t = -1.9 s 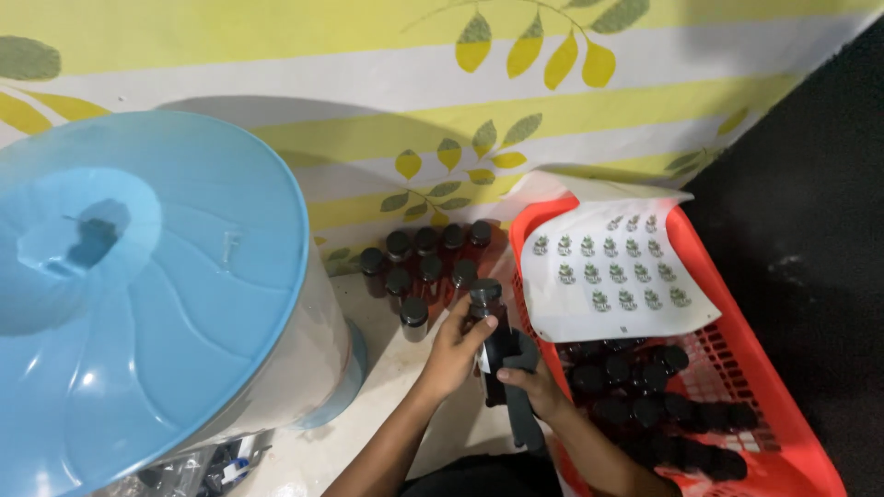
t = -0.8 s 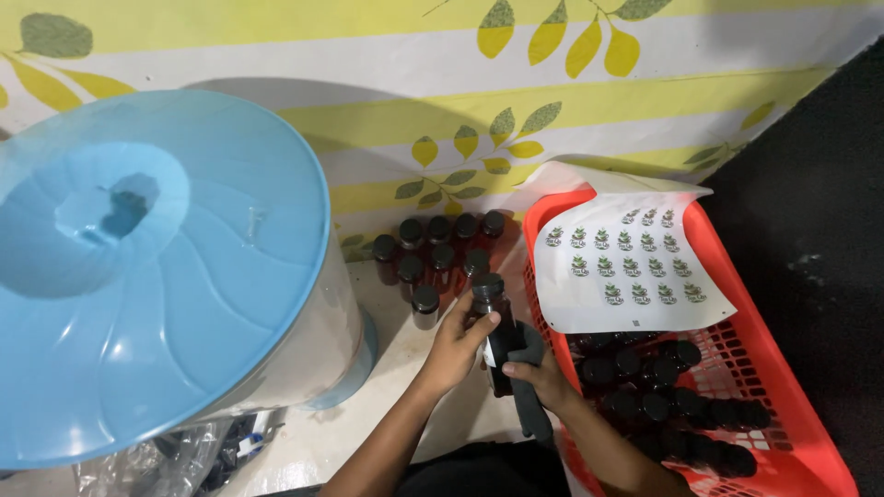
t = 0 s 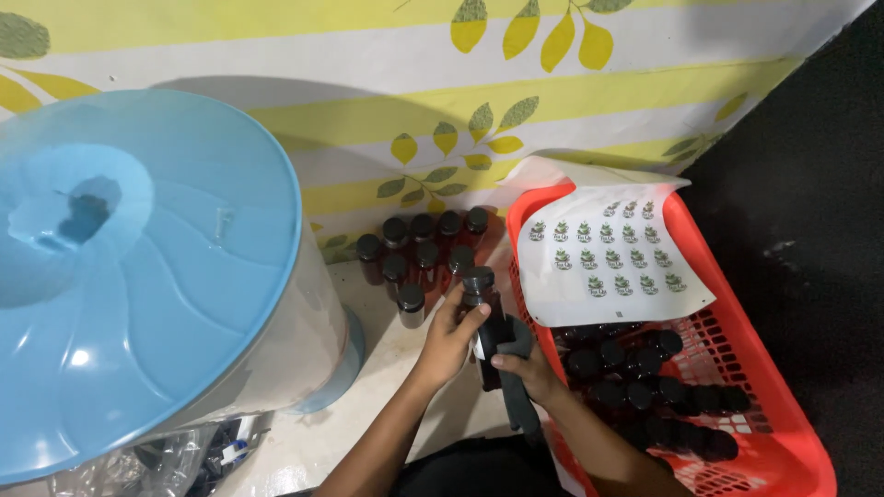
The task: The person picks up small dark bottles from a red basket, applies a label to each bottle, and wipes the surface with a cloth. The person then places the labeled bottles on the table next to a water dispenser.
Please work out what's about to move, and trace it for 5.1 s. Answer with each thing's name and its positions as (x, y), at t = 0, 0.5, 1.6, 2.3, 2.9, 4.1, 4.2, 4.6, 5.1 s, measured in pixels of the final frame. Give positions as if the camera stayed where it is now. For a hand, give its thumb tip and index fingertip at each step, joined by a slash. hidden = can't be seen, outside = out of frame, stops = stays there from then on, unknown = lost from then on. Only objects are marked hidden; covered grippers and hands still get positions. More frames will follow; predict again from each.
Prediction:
small dark bottle with black cap and white label: (486, 327) (491, 326) (493, 323) (489, 319) (483, 323) (501, 301) (499, 298) (486, 306) (461, 325)
dark gray cloth: (517, 374) (518, 373) (519, 372) (526, 337) (521, 316) (523, 347) (512, 350) (507, 360) (488, 372)
left hand: (486, 306)/(488, 282) (492, 302)/(494, 282) (498, 309)/(489, 275) (518, 338)/(489, 273) (501, 326)/(464, 251) (527, 317)/(464, 219) (524, 315)/(466, 217) (506, 317)/(486, 235) (463, 338)/(466, 265)
right hand: (494, 361)/(490, 331) (497, 358)/(494, 329) (493, 360)/(497, 325) (545, 303)/(531, 296) (485, 315)/(502, 280) (545, 297)/(506, 274) (537, 305)/(502, 279) (504, 343)/(489, 304) (448, 390)/(452, 345)

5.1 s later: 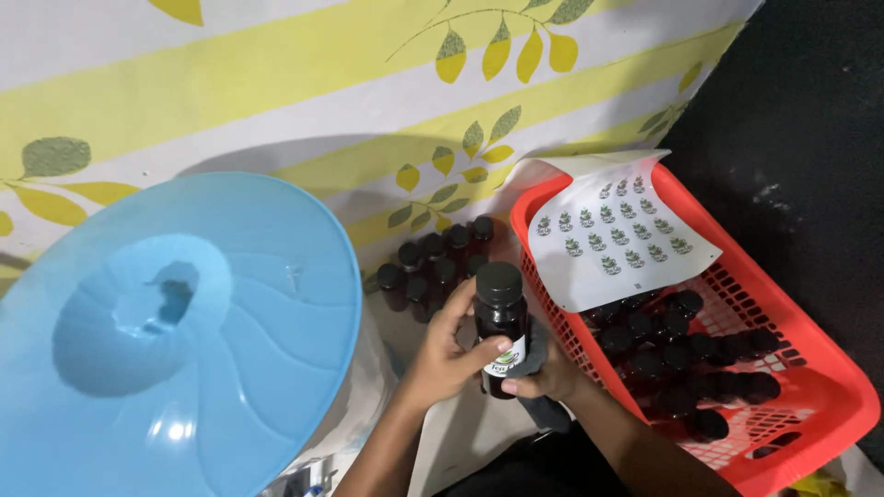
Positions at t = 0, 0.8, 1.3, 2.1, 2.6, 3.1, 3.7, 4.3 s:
small dark bottle with black cap and white label: (501, 330) (536, 336) (540, 338) (522, 369) (521, 365) (525, 341) (524, 359) (544, 330)
dark gray cloth: (536, 369) (577, 369) (573, 371) (555, 377) (555, 376) (556, 366) (556, 374) (575, 364)
left hand: (509, 342)/(495, 274) (554, 352)/(537, 290) (561, 349)/(544, 315) (550, 380)/(526, 342) (546, 373)/(524, 338) (544, 351)/(528, 324) (547, 370)/(527, 332) (568, 327)/(554, 294)
right hand: (502, 394)/(496, 351) (539, 397)/(534, 350) (541, 376)/(539, 340) (541, 404)/(512, 345) (539, 402)/(513, 350) (529, 379)/(523, 336) (534, 398)/(513, 352) (543, 381)/(537, 332)

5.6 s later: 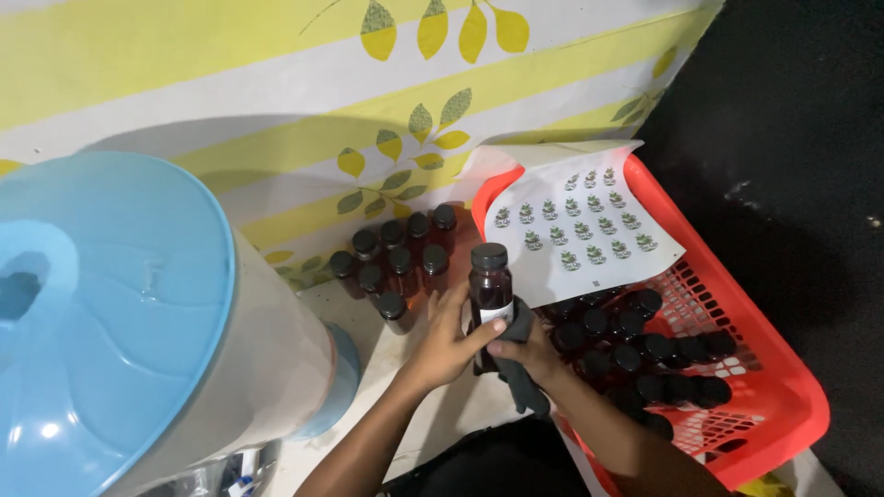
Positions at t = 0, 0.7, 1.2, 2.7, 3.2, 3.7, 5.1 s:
small dark bottle with black cap and white label: (492, 305) (487, 309) (489, 305) (499, 294) (488, 301) (486, 299) (479, 191)
dark gray cloth: (518, 353) (510, 358) (511, 356) (512, 352) (508, 352) (505, 347) (508, 255)
left hand: (506, 325)/(482, 275) (495, 313)/(489, 271) (500, 307)/(492, 268) (502, 288)/(504, 268) (493, 294)/(498, 270) (491, 299)/(489, 270) (471, 184)/(484, 151)
right hand: (486, 353)/(487, 320) (481, 349)/(485, 317) (483, 346)/(484, 315) (497, 325)/(500, 302) (488, 327)/(488, 310) (479, 330)/(485, 313) (467, 235)/(471, 198)

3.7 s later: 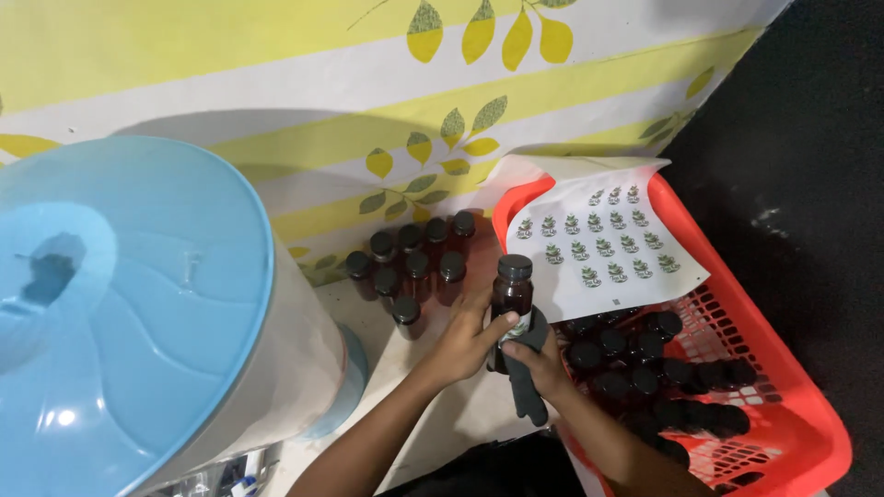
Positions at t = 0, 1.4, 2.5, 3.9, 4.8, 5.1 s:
small dark bottle with black cap and white label: (510, 312) (523, 204) (513, 269) (521, 311) (526, 384) (541, 385)
dark gray cloth: (525, 362) (545, 270) (530, 333) (540, 395) (566, 342) (592, 342)
left hand: (520, 313)/(517, 283) (521, 197)/(533, 163) (504, 265)/(511, 233) (510, 304)/(527, 265) (549, 376)/(538, 324) (543, 388)/(552, 350)
right hand: (499, 342)/(505, 326) (505, 247)/(509, 209) (497, 298)/(500, 266) (514, 349)/(514, 315) (541, 316)/(547, 308) (569, 310)/(563, 327)

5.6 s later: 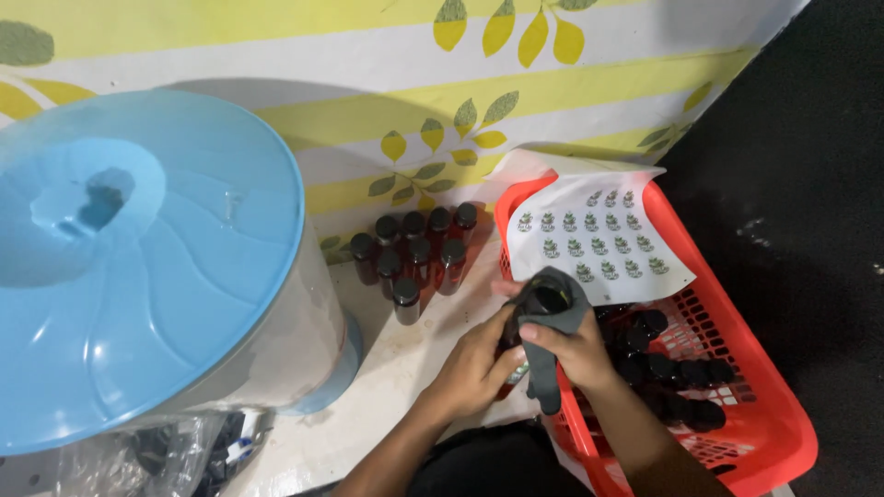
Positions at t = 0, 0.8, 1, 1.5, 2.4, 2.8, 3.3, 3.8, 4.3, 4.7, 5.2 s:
small dark bottle with black cap and white label: (528, 335) (530, 381) (538, 342) (516, 342) (495, 362) (498, 350) (513, 348) (549, 344) (541, 340) (542, 343) (538, 347)
dark gray cloth: (551, 331) (577, 348) (571, 345) (538, 370) (530, 400) (527, 396) (540, 393) (565, 411) (545, 414) (545, 420) (540, 427)
left hand: (525, 348)/(529, 306) (524, 382)/(533, 377) (527, 367)/(532, 323) (509, 357)/(514, 310) (513, 372)/(512, 325) (520, 348)/(498, 302) (538, 346)/(520, 304) (577, 355)/(558, 303) (564, 351)/(550, 305) stops
right hand: (522, 333)/(521, 285) (554, 388)/(524, 355) (533, 358)/(523, 309) (508, 375)/(487, 322) (509, 421)/(477, 400) (501, 404)/(491, 374) (513, 404)/(499, 346) (532, 399)/(531, 348) (524, 403)/(524, 344) (522, 406)/(520, 348) (536, 403)/(530, 355)

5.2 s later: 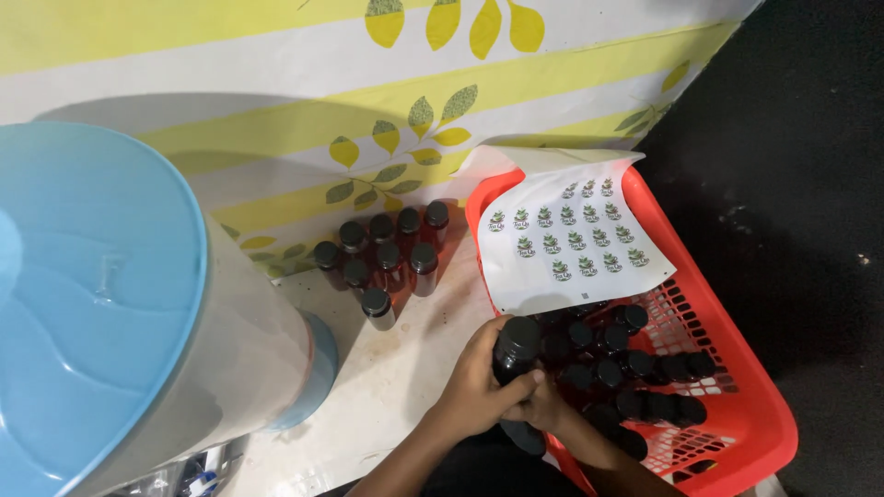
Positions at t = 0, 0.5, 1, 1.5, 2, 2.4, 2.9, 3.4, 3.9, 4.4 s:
right hand: (518, 408)/(511, 357) (496, 407)/(491, 356) (489, 413)/(491, 354) (487, 414)/(494, 347) (490, 411)/(493, 347) (490, 406)/(491, 346) (490, 403)/(491, 343) (490, 403)/(493, 340) (489, 402)/(484, 348) (487, 404)/(481, 360)

